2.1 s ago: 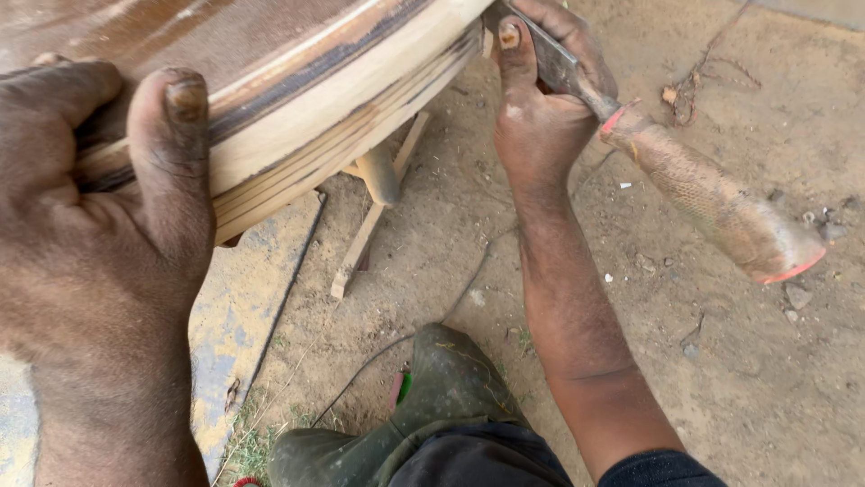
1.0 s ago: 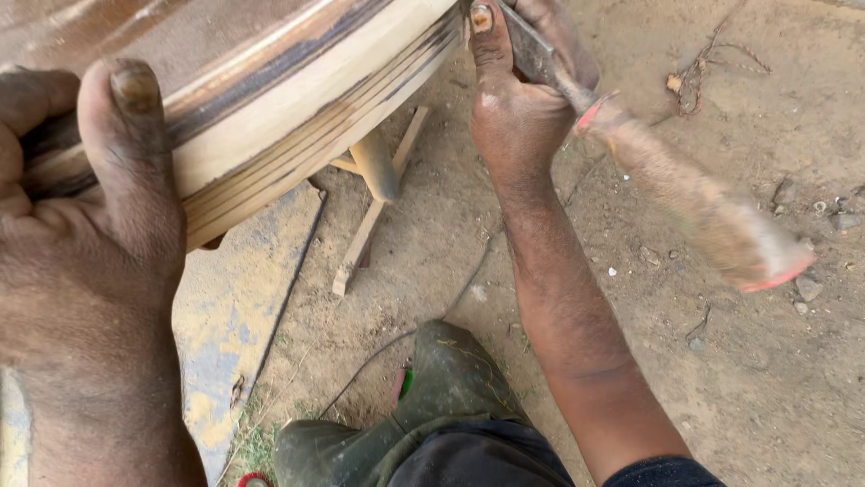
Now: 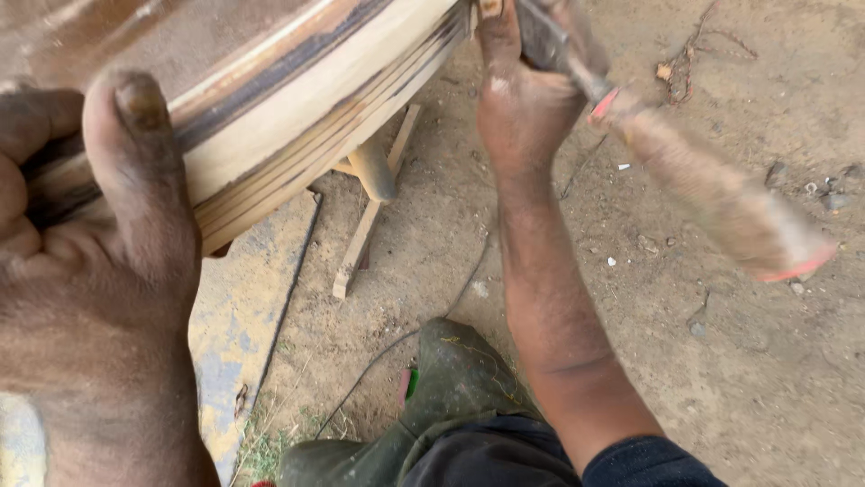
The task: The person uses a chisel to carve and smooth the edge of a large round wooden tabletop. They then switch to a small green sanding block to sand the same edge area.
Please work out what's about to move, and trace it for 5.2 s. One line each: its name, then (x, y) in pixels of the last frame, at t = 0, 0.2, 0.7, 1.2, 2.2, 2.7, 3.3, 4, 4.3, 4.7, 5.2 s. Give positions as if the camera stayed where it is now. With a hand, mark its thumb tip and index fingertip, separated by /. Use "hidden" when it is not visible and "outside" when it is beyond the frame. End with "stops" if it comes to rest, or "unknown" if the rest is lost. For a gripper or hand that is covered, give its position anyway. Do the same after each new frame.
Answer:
chisel with worn orange handle: (643, 135) (622, 169) (598, 193) (595, 190) (641, 150) (632, 134) (626, 138) (620, 136) (639, 122) (599, 168) (559, 214)
left hand: (110, 190)/(101, 166) (128, 170)/(107, 177) (116, 189)/(93, 198) (116, 189)/(54, 173) (111, 156)/(99, 140) (103, 174)/(92, 157) (120, 165)/(106, 149) (109, 155)/(102, 143) (107, 154)/(98, 149) (115, 148)/(106, 140) (120, 164)/(115, 152)
right hand: (486, 20)/(507, 11) (464, 36)/(470, 13) (464, 36)/(469, 18) (450, 33)/(466, 16) (445, 61)/(448, 36) (488, 27)/(505, 6) (480, 29)/(494, 10) (480, 30)/(491, 13) (455, 38)/(467, 17) (453, 33)/(461, 16) (430, 37)/(441, 14)

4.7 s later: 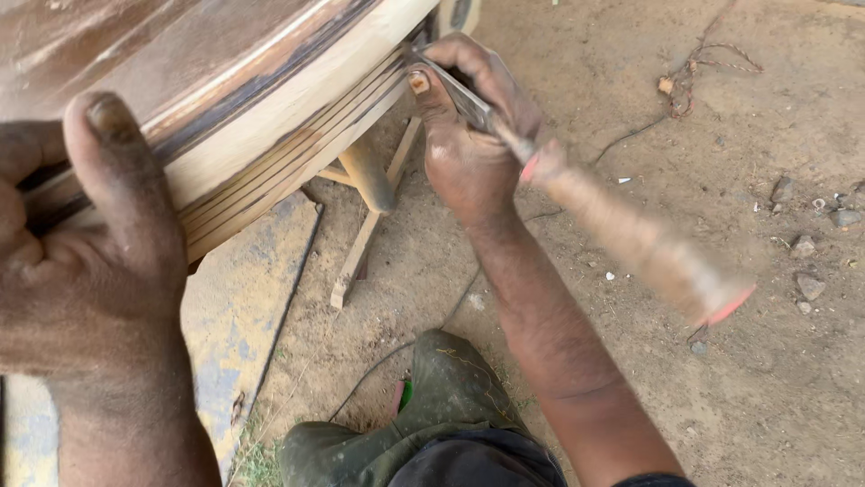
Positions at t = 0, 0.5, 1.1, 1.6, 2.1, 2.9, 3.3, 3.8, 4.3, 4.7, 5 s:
chisel with worn orange handle: (568, 187) (527, 231) (553, 198) (575, 192) (576, 164) (605, 133) (566, 171) (639, 94) (642, 103) (637, 107) (638, 88)
left hand: (98, 171)/(93, 163) (102, 186)/(101, 174) (93, 170)/(89, 157) (103, 176)/(103, 171) (117, 174)/(110, 162) (90, 147)/(92, 153) (99, 157)/(93, 155) (115, 160)/(97, 152) (106, 165)/(101, 160) stops
right hand: (424, 60)/(432, 44) (399, 65)/(409, 43) (419, 84)/(427, 66) (447, 80)/(454, 65) (425, 82)/(431, 76) (431, 85)/(434, 67) (440, 66)/(456, 51) (450, 50)/(456, 40) (434, 67)/(443, 58) (453, 54)/(458, 47) (421, 77)/(429, 63)

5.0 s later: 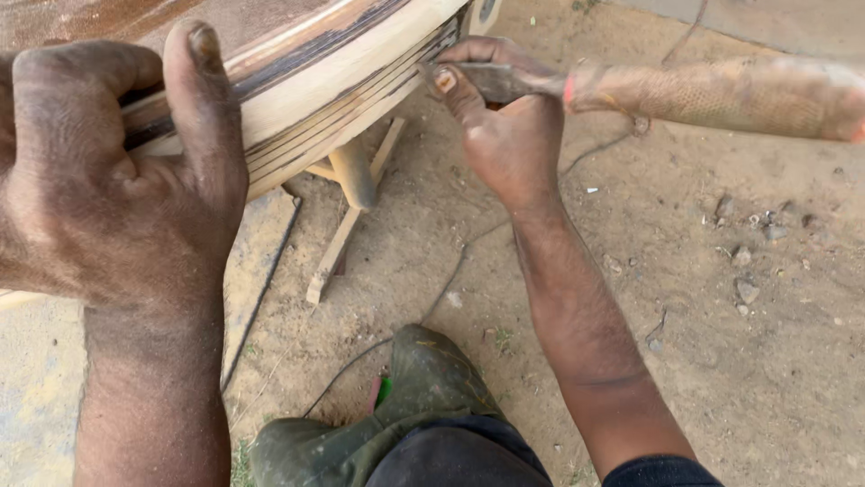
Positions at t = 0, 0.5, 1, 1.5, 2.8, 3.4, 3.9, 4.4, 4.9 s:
chisel with worn orange handle: (630, 92) (623, 114) (658, 89) (647, 95) (660, 71) (660, 93) (631, 128) (602, 140) (654, 113)
left hand: (163, 110)/(158, 108) (171, 124)/(157, 120) (169, 115)/(161, 115) (179, 127)/(168, 120) (172, 98)/(160, 96) (187, 131)/(179, 127) (188, 124)/(170, 122) (179, 130)/(167, 128) (170, 114)/(165, 107)
right hand: (440, 69)/(448, 57) (469, 42)/(476, 34) (473, 34)/(488, 23) (481, 28)/(489, 21) (467, 42)/(472, 35) (489, 27)/(498, 26) (482, 42)/(484, 30) (468, 42)/(473, 34) (473, 32)/(486, 20)

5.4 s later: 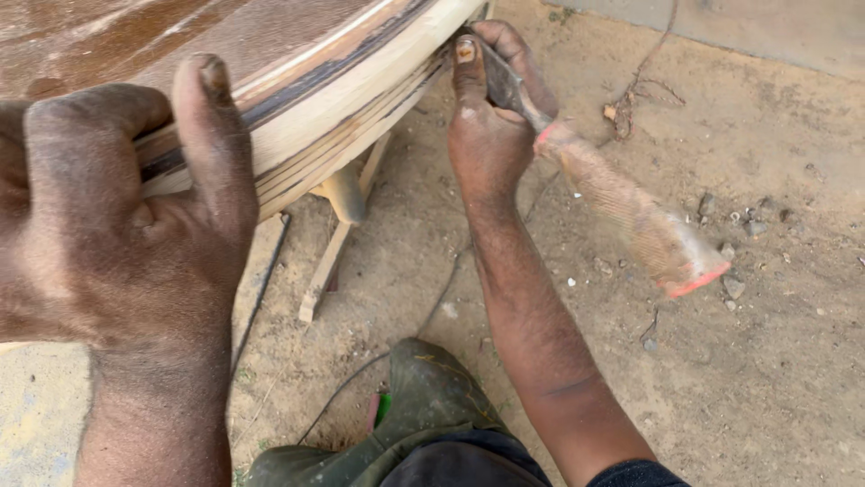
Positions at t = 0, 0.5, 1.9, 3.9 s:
chisel with worn orange handle: (574, 160) (581, 142) (517, 219) (464, 140)
left hand: (170, 154)/(161, 160) (161, 144)/(151, 131) (236, 78)/(181, 80) (469, 183)/(446, 145)
right hand: (462, 52)/(466, 45) (452, 56)/(468, 40) (446, 118)/(454, 105) outside

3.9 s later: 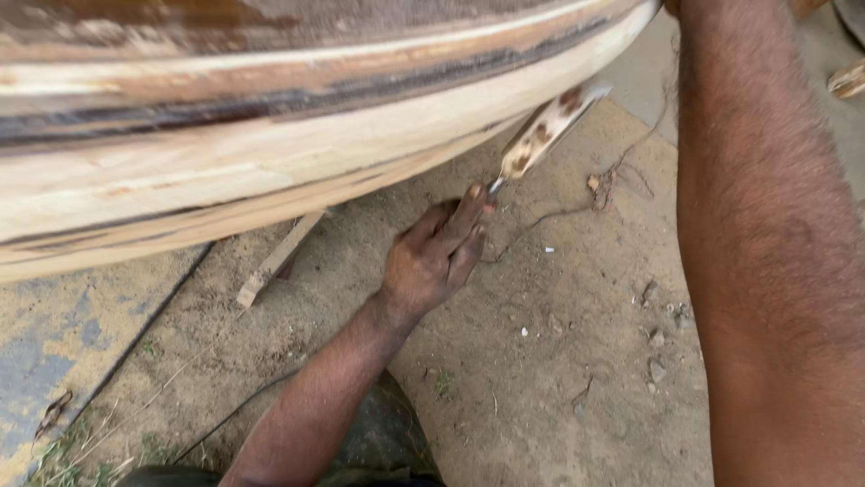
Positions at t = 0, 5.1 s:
left hand: (484, 226)/(481, 185) (457, 259)/(455, 186)
right hand: (712, 7)/outside outside

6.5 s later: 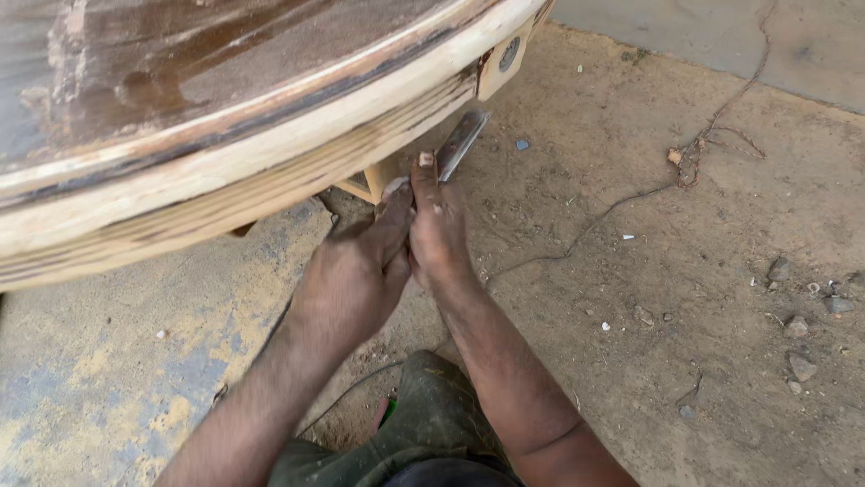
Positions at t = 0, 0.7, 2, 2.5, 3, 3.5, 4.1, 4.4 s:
chisel with worn orange handle: (416, 187) (421, 148) (404, 219) (399, 177) (401, 188) (416, 157) (346, 296) (469, 311)
left hand: (398, 246)/(400, 201) (401, 231)/(405, 165) (378, 311)/(368, 233) (380, 257)/(382, 199) (389, 256)/(401, 184) (378, 249)/(390, 191) (346, 367)/(315, 322) (242, 473)/(226, 467)
right hand: (440, 142)/(405, 159) (428, 134)/(400, 149) (432, 170)/(357, 207) (439, 128)/(380, 163) (460, 103)/(401, 142) (457, 125)/(403, 160) (364, 293)/(350, 306) (455, 300)/(452, 305)

